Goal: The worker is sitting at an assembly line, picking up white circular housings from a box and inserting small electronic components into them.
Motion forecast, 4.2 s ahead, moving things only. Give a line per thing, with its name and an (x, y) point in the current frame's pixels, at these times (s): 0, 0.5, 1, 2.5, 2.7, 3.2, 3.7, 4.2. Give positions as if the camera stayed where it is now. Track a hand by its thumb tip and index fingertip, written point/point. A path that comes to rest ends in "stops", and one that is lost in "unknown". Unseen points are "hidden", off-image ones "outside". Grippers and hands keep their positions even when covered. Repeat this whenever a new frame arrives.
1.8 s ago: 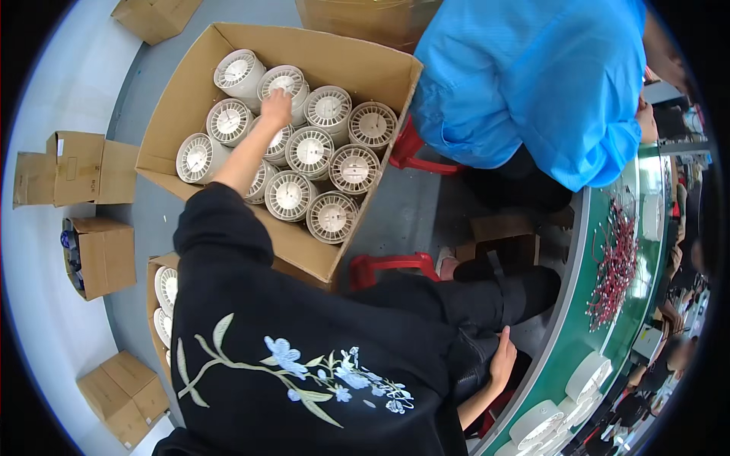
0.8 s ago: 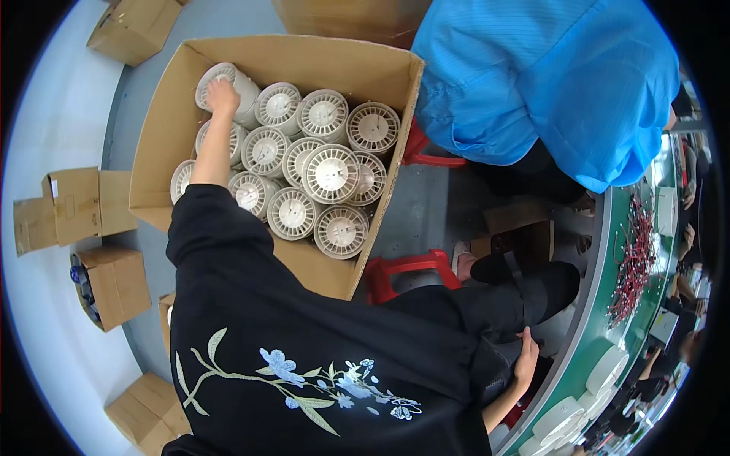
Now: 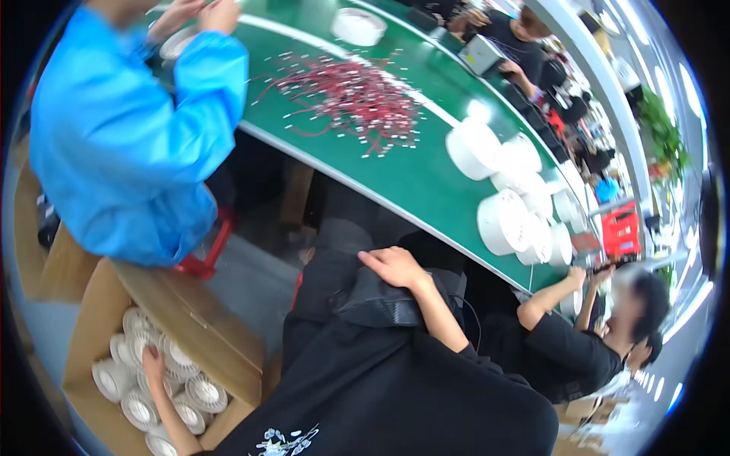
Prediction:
white circular housing: (148, 345) (147, 360) (343, 256) (461, 185) stops
white circular housing: (103, 373) (107, 369) (270, 159) (533, 197) (537, 202) stops
small component with red-black wire: hidden hidden hidden hidden hidden hidden (373, 98) (330, 50)
left hand: (159, 350)/(155, 351) (124, 363)/(121, 368) (284, 242)/(270, 255) (539, 227)/(541, 222) (522, 167)/(516, 159) (382, 41)/(363, 37) (373, 99)/(366, 91) (331, 46)/(330, 40)
right hand: (364, 255)/(368, 261) (362, 251)/(367, 261) (421, 307)/(427, 296) (466, 246)/(478, 233) (459, 250)/(467, 241) (434, 252)/(438, 244) (443, 238)/(448, 228) (450, 237)/(452, 229)

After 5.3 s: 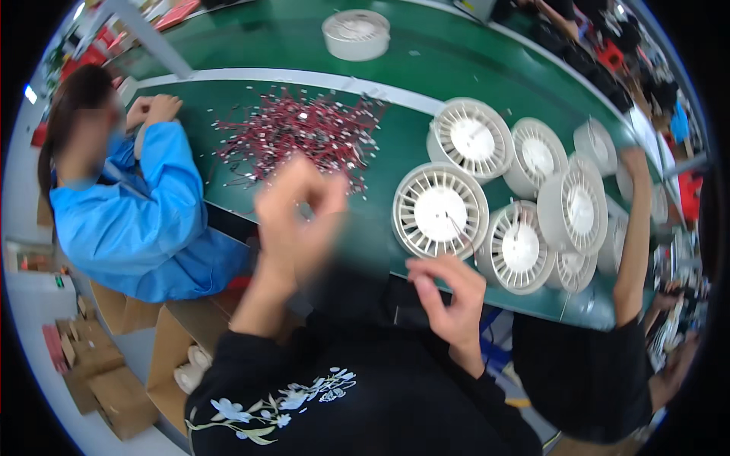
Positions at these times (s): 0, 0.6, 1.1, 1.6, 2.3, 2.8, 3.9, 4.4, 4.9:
white circular housing: (440, 213) (440, 213) (440, 213) (440, 213) (421, 229) (426, 252) (427, 257) (434, 257) (438, 254)
small component with red-black wire: (325, 182) (420, 281) (417, 298) (421, 293) (425, 262) (404, 219) (409, 216) (410, 223) (413, 230)
left hand: (342, 181)/(327, 194) (413, 270)/(416, 254) (413, 296)/(413, 292) (412, 287)/(406, 286) (389, 192)/(381, 190) (393, 225)/(391, 215) (397, 220)/(397, 212) (405, 225)/(402, 215) (401, 218)/(402, 202)
right hand: (410, 283)/(411, 273) (428, 285)/(426, 279) (433, 292)/(432, 280) (424, 295)/(427, 280) (434, 267)/(431, 263) (417, 216)/(417, 216) (424, 220)/(422, 214) (420, 229)/(417, 219) (423, 256)/(420, 245)

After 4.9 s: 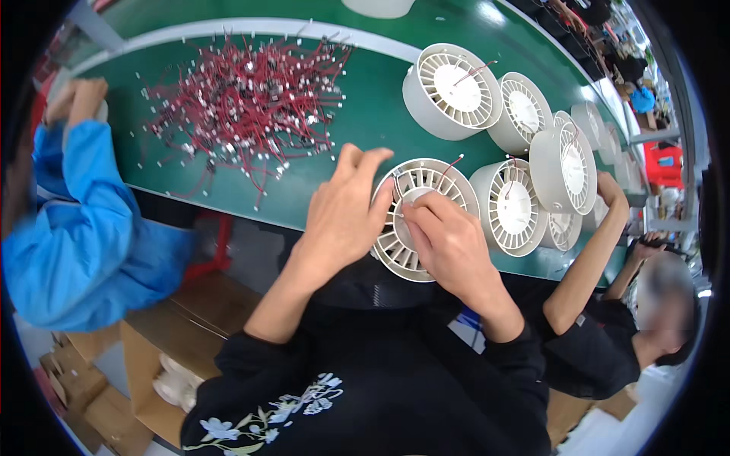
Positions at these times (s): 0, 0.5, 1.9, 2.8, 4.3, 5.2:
white circular housing: (424, 219) (354, 259) outside stops
white circular housing: (452, 91) (451, 88) (410, 176) (407, 176) (405, 175) (410, 179)
small component with red-black wire: hidden hidden hidden hidden (265, 31) outside
left hand: (383, 180)/(383, 161) (320, 203)/(321, 199) (280, 50)/(268, 52) (230, 8)/(220, 16) (275, 27)/(264, 26) (246, 10)/(245, 9)
right hand: (411, 224)/(408, 211) (423, 128)/(442, 112) (369, 233)/(374, 221) stops

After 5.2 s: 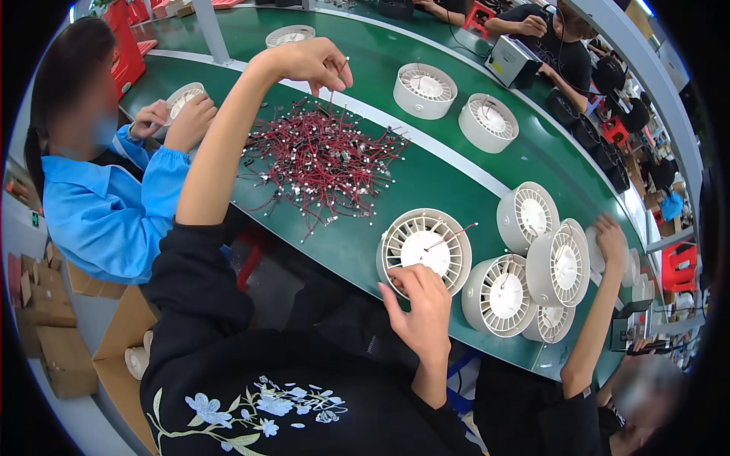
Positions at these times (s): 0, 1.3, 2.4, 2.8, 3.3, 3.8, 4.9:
white circular housing: (424, 253) (419, 253) (421, 256) (424, 275) (424, 278) (423, 279) (429, 277)
small component with red-black wire: (340, 78) (401, 290) (425, 250) (402, 250) (408, 242) (407, 244) (414, 256)
left hand: (343, 89)/(341, 87) (392, 294)/(395, 286) (410, 212)/(406, 204) (390, 261)/(383, 256) (399, 250)/(395, 242) (397, 248)/(395, 241) (408, 245)/(402, 238)
right hand: (386, 287)/(393, 276) (417, 296)/(412, 287) (436, 259)/(434, 253) (417, 247)/(415, 245) (419, 245)/(420, 239) (422, 255)/(417, 244) (425, 280)/(421, 262)

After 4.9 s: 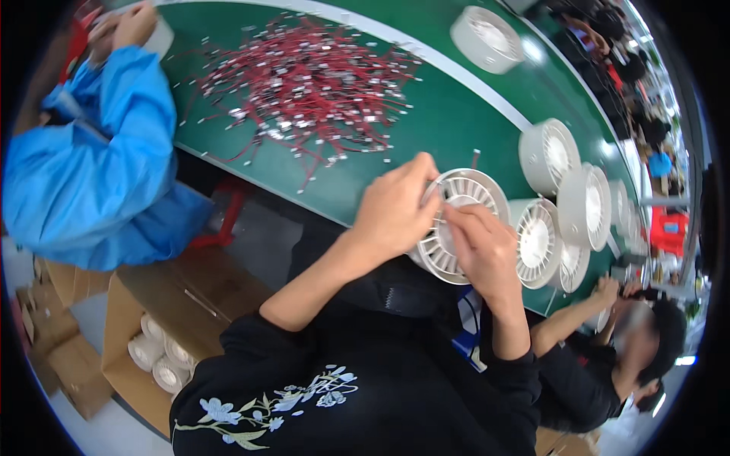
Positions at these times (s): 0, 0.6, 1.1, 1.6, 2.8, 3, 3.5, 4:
white circular housing: (459, 225) (470, 164) (462, 54) (440, 19) (485, 40) stops
small component with red-black wire: hidden hidden (320, 164) (327, 180) (381, 191) (395, 193) (429, 255) (471, 253)
left hand: (434, 187)/(427, 179) (358, 168)/(340, 157) (308, 169)/(299, 177) (322, 177)/(332, 187) (377, 202)/(378, 185) (391, 198)/(392, 191) (414, 244)/(413, 244) (466, 254)/(457, 261)
right hand: (455, 229)/(452, 209) (443, 196)/(461, 164) (434, 68)/(449, 46) (417, 28)/(437, 9) (398, 198)/(398, 187) (409, 207)/(413, 196) (449, 251)/(455, 244) (471, 265)/(481, 259)

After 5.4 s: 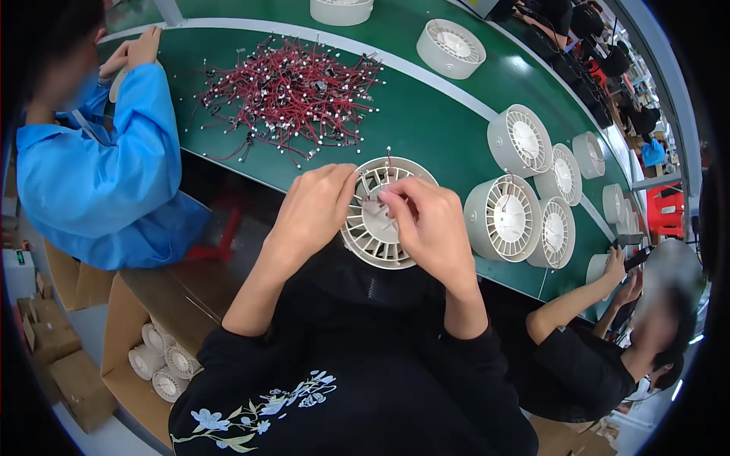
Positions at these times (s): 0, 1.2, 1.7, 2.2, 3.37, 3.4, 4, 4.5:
white circular housing: (389, 213) (387, 215) (385, 215) (386, 215) (394, 214) (394, 213) (438, 121) (441, 53)
small component with red-black wire: (375, 202) (366, 178) (370, 178) (371, 177) (373, 192) (374, 190) hidden hidden
left hand: (350, 179)/(351, 170) (359, 188)/(358, 174) (357, 188)/(359, 174) (355, 189)/(361, 171) (362, 185)/(358, 178) (363, 185)/(359, 177) (399, 149)/(393, 137) (341, 170)/(336, 164)
right hand: (391, 193)/(392, 192) (384, 183)/(379, 176) (389, 185)/(381, 174) (391, 185)/(382, 175) (390, 231)/(383, 206) (390, 231)/(384, 205) (412, 149)/(427, 129) (414, 60)/(430, 46)

